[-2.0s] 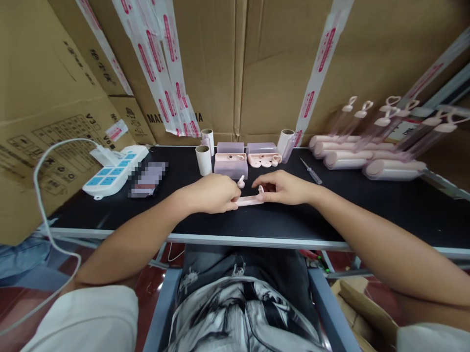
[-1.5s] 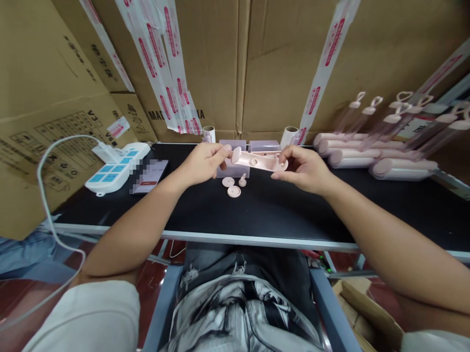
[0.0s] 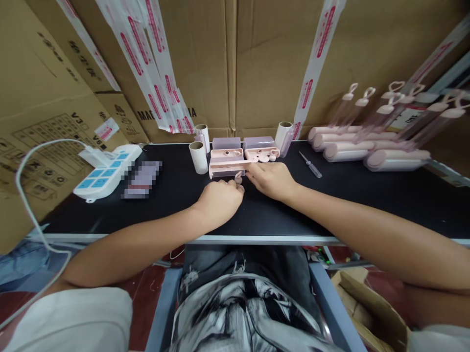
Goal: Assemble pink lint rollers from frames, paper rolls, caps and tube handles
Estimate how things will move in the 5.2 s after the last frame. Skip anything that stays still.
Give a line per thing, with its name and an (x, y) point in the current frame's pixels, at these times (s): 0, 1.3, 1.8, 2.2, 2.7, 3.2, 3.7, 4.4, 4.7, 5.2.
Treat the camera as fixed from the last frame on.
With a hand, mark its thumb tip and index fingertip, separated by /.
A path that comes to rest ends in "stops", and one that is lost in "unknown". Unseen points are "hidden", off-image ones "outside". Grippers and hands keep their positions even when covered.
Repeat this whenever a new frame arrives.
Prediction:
pink roller frame: (230, 167) (231, 173) (235, 173) (231, 177) (227, 178) stops
white paper roll: (198, 157) (198, 157) (198, 157) (198, 157) (199, 158) (195, 141) (186, 139) (232, 177) (236, 184) (237, 175)
round pink end cap: hidden hidden (237, 186) (235, 185) (235, 185) (235, 185) (235, 186) (257, 167) (252, 161) (249, 158)
left hand: (233, 193)/(237, 190) (233, 187)/(235, 188) (233, 187)/(233, 184) (204, 138)/(206, 140) (206, 159)/(197, 144) (196, 131)/(187, 121) (203, 124)/(192, 119) (242, 186)/(244, 170) (252, 181)/(248, 158) (250, 176)/(244, 147)
right hand: (250, 174)/(250, 175) (248, 186)/(244, 187) (250, 181)/(247, 178) (252, 179)/(251, 173) (258, 170)/(257, 171) (240, 202)/(234, 189) (242, 203)/(241, 206) (254, 170)/(253, 168) (261, 168)/(247, 163) (259, 177)/(247, 155)

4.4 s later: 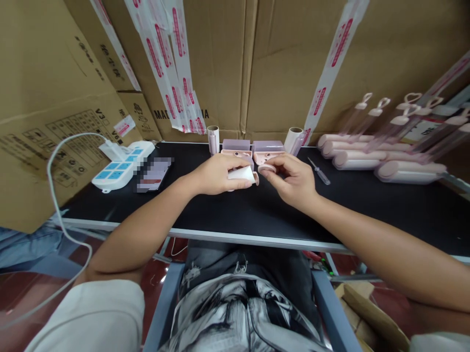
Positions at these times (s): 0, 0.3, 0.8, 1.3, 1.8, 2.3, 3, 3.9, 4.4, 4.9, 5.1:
white paper roll: (242, 176) (247, 183) (249, 174) (248, 174) (222, 145) (222, 145) (226, 145) (240, 158) (248, 176) (274, 151) (278, 149)
round pink end cap: (266, 169) (262, 163) (260, 159) (258, 160) (217, 126) (215, 124) (216, 130) (233, 140) (253, 152) (282, 128) (283, 127)
round pink end cap: (229, 185) (229, 185) (229, 185) (229, 185) (229, 185) (230, 191) (241, 197) (254, 175) (250, 197) (274, 169) (277, 169)
left hand: (250, 186)/(253, 171) (261, 182)/(257, 160) (260, 176)/(255, 149) (258, 174)/(259, 156) (219, 125)/(218, 127) (215, 121)/(216, 127) (218, 124)/(217, 132) (236, 135)/(236, 143) (252, 149)/(251, 153) (235, 176)/(233, 178) (229, 176)/(230, 176)
right hand: (263, 171)/(263, 170) (270, 170)/(257, 164) (268, 178)/(259, 157) (266, 182)/(261, 154) (234, 209)/(227, 189) (232, 203)/(228, 193) (241, 201)/(236, 200) (256, 178)/(260, 174) (248, 200)/(249, 154) (261, 174)/(278, 133) (273, 175)/(284, 134)

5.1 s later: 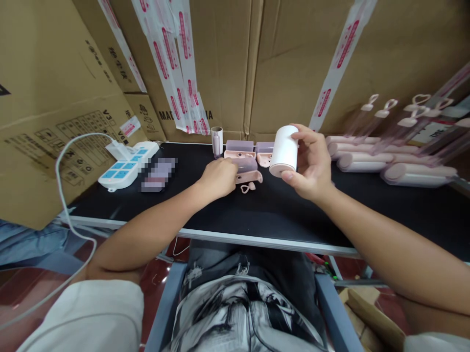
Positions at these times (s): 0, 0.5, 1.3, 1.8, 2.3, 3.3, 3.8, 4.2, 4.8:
pink roller frame: (248, 177) (235, 144) (262, 150) (245, 195) (243, 205) (245, 204) (245, 198) (244, 202) (244, 202)
white paper roll: (284, 151) (272, 168) (272, 168) (258, 191) (258, 195) (258, 200) (257, 198) (255, 199) (253, 197)
round pink end cap: (288, 128) (294, 157) hidden hidden hidden hidden hidden hidden hidden
round pink end cap: (281, 170) (246, 180) hidden hidden hidden hidden hidden hidden hidden
left hand: (233, 176)/(234, 176) (237, 148)/(240, 151) (258, 157)/(256, 165) (260, 184)/(274, 168) (267, 179)/(260, 174) (267, 181)/(253, 178) (270, 203)/(265, 175) (267, 204)/(261, 181) (269, 198)/(253, 179)
right hand: (277, 176)/(289, 135) (296, 145)/(260, 157) (289, 143)/(253, 156) (265, 157)/(243, 181) (262, 160)/(241, 187) (259, 165)/(241, 190) (264, 166)/(238, 193) (261, 171)/(242, 202) (253, 178)/(244, 201)

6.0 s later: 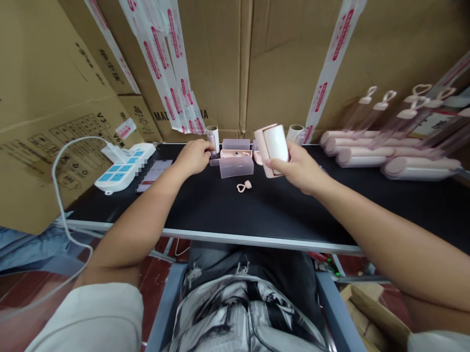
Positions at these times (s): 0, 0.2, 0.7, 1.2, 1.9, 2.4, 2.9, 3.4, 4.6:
pink roller frame: (263, 154) (261, 169) (273, 186) (259, 183) stops
white paper roll: (276, 148) (269, 160) (274, 175) (261, 172) stops
pink heart-loop handle cap: (245, 186) (245, 186) (245, 186) (245, 186) (263, 159) (261, 164) (262, 169) (259, 167) (258, 174)
translucent purple tube handle: (214, 162) (215, 161) (212, 147) (211, 149) (234, 167) (244, 176) (243, 171) (243, 171) (241, 176)
left hand: (211, 154)/(216, 152) (214, 165)/(217, 158) (212, 143)/(211, 129) (231, 146)/(232, 134) (245, 174)/(252, 165) (255, 186)/(251, 180) (255, 179)/(251, 175) (254, 178)/(253, 171) (253, 184)/(246, 180)
right hand: (265, 162)/(268, 150) (268, 175)/(264, 162) (279, 186)/(277, 180) (256, 180)/(254, 167) (264, 165)/(257, 153) (255, 172)/(262, 169) (260, 168)/(272, 167) (258, 171)/(270, 168) (257, 178)/(253, 178)

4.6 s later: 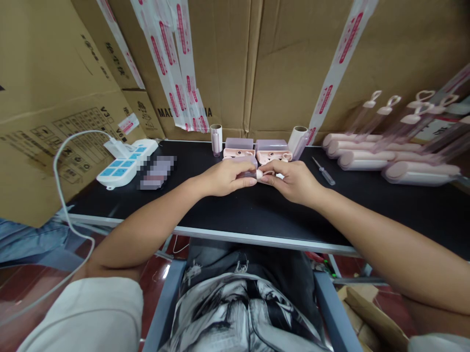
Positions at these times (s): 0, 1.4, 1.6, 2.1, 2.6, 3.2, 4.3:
pink roller frame: (267, 182) (267, 182) (267, 182) (267, 182) (267, 182) (271, 167) (269, 159)
white paper roll: (266, 171) (266, 171) (266, 171) (266, 171) (266, 171) (281, 159) (284, 151)
pink heart-loop handle cap: (262, 174) (260, 178) (259, 180) (261, 178) (272, 162) hidden hidden
translucent purple tube handle: (248, 174) (247, 179) (248, 180) (248, 180) (247, 150) (257, 175) (256, 167)
left hand: (257, 184)/(250, 180) (258, 189)/(253, 186) (258, 190)/(253, 187) (257, 187)/(251, 181) (241, 142)/(238, 140) (258, 185)/(252, 182) (262, 175)/(253, 178)
right hand: (261, 178)/(257, 177) (264, 182)/(255, 185) (265, 183)/(255, 185) (255, 180)/(259, 181) (271, 159)/(268, 159) (271, 173)/(267, 159) (275, 158)/(274, 150)

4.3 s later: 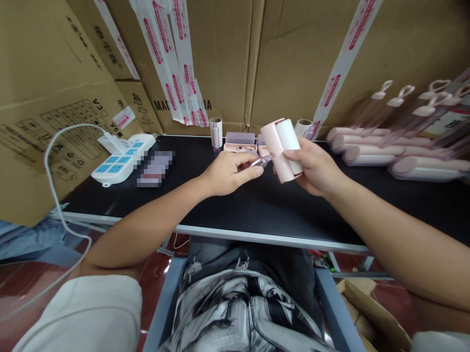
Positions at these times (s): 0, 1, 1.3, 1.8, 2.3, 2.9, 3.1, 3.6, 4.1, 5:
pink roller frame: (275, 154) (272, 161) (271, 161) (265, 167) (235, 116) (248, 140) (250, 146) (252, 152) (253, 153) (255, 160)
white paper roll: (289, 145) (286, 150) (285, 152) (279, 160) (245, 98) (262, 129) (264, 137) (266, 145) (266, 146) (267, 155)
pink heart-loop handle cap: hidden hidden hidden hidden (207, 171) (206, 177) (205, 179) (205, 181) (207, 182) (210, 175)
translucent purple tube handle: (258, 162) (260, 169) (259, 170) (255, 176) (224, 146) (230, 155) (234, 154) (237, 158) (237, 158) (236, 166)
translucent purple roller cover: (246, 158) (246, 158) (246, 158) (246, 158) (246, 158) (282, 160) (295, 125) (275, 141) (273, 144) (269, 155)
left hand: (264, 171)/(255, 175) (267, 169)/(258, 182) (265, 171)/(252, 184) (266, 173)/(254, 186) (230, 120)/(234, 140) (251, 154)/(239, 152) (252, 159)/(242, 157) (250, 166)/(245, 164) (252, 165)/(245, 165) (249, 144)/(248, 168)
right hand: (279, 153)/(277, 144) (274, 163)/(270, 143) (271, 168)/(269, 142) (266, 174)/(265, 146) (254, 174)/(245, 156) (270, 158)/(268, 142) (296, 134)/(295, 119) (284, 151)/(283, 126) (279, 155)/(279, 131) (261, 172)/(260, 148)

